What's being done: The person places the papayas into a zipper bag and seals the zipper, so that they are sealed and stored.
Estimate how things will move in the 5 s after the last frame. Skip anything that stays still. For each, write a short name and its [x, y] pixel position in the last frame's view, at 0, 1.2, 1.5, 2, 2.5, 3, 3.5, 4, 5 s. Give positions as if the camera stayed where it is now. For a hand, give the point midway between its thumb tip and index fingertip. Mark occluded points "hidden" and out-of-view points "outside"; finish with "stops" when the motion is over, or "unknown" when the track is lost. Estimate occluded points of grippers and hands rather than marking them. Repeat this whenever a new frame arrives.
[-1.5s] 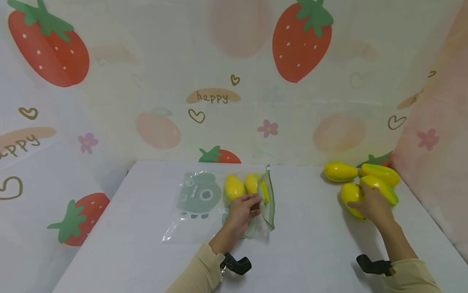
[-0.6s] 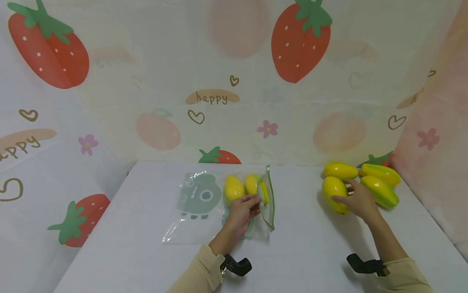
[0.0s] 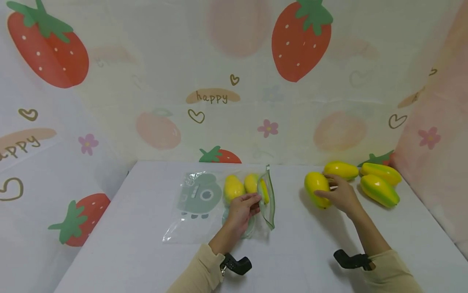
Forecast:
yellow-green papaya: [234, 188] [234, 188] [234, 188] [234, 188] [234, 188] [226, 191] [222, 193] [215, 194] [209, 196]
yellow-green papaya: [255, 187] [255, 187] [255, 187] [255, 187] [255, 187] [248, 186] [243, 186] [235, 184] [229, 185]
yellow-green papaya: [318, 190] [296, 187] [291, 186] [285, 187] [278, 190] [272, 193] [265, 190] [256, 186] [250, 190]
right hand: [311, 180] [290, 178] [287, 177] [280, 179] [273, 181] [266, 183] [265, 185] [260, 183] [279, 178]

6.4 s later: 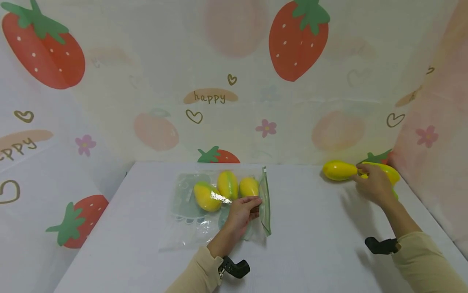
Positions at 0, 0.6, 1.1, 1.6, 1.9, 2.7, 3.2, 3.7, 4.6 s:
yellow-green papaya: [379, 188] [376, 188] [374, 187] [374, 186] [373, 186] [371, 186] [371, 187] [361, 189] [332, 185]
right hand: [343, 170] [358, 175] [361, 179] [362, 182] [362, 183] [361, 183] [360, 183] [351, 183] [325, 178]

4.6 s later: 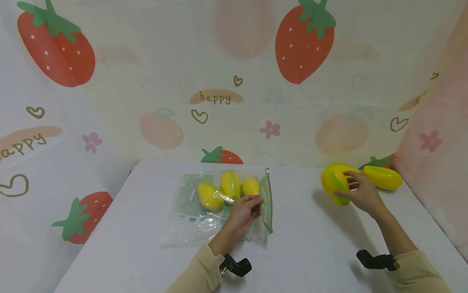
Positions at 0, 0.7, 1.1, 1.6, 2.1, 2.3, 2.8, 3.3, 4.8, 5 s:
yellow-green papaya: [211, 195] [211, 195] [211, 195] [211, 195] [211, 195] [211, 195] [208, 196] [204, 199] [194, 204] [194, 204]
yellow-green papaya: [231, 186] [231, 186] [231, 186] [231, 186] [231, 186] [231, 186] [228, 186] [221, 185] [204, 185] [204, 185]
yellow-green papaya: [252, 190] [252, 190] [252, 190] [252, 190] [252, 190] [252, 190] [249, 191] [242, 189] [227, 188] [227, 188]
yellow-green papaya: [336, 186] [319, 182] [310, 185] [300, 186] [290, 191] [286, 192] [276, 198] [265, 195] [248, 190] [248, 190]
right hand: [327, 180] [311, 176] [303, 179] [293, 180] [284, 183] [281, 184] [269, 189] [264, 188] [276, 180] [283, 176]

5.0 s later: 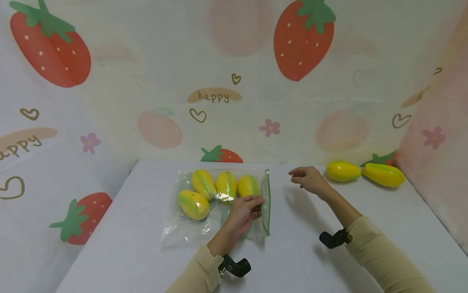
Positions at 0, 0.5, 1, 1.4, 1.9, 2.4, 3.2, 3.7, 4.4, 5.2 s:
yellow-green papaya: [344, 171] [344, 171] [344, 171] [342, 171] [340, 170] [339, 170] [339, 170] [338, 170] [331, 175] [313, 189]
right hand: [283, 174] [303, 162] [318, 154] [325, 163] [331, 167] [331, 169] [332, 168] [330, 169] [323, 174] [305, 184]

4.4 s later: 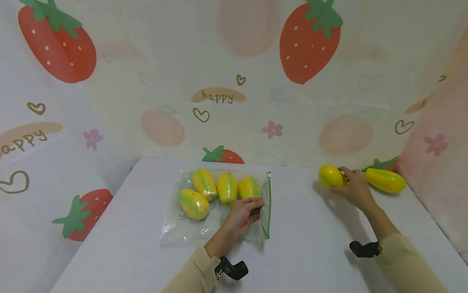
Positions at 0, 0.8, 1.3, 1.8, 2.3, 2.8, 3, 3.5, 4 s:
yellow-green papaya: [333, 178] [314, 192] [303, 197] [294, 201] [283, 211] [273, 217] [272, 217] [272, 214] [265, 213]
right hand: [324, 177] [306, 186] [296, 191] [288, 195] [276, 205] [265, 211] [263, 211] [273, 207] [270, 203]

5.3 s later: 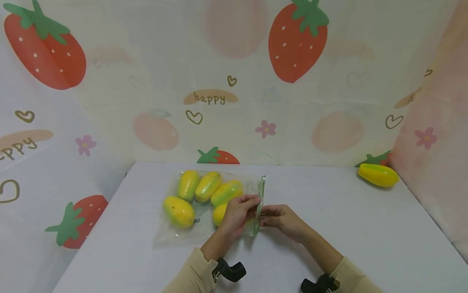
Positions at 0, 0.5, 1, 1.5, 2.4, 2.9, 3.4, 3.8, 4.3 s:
right hand: [256, 211] [274, 197] [308, 173] [326, 167] [352, 164] unknown

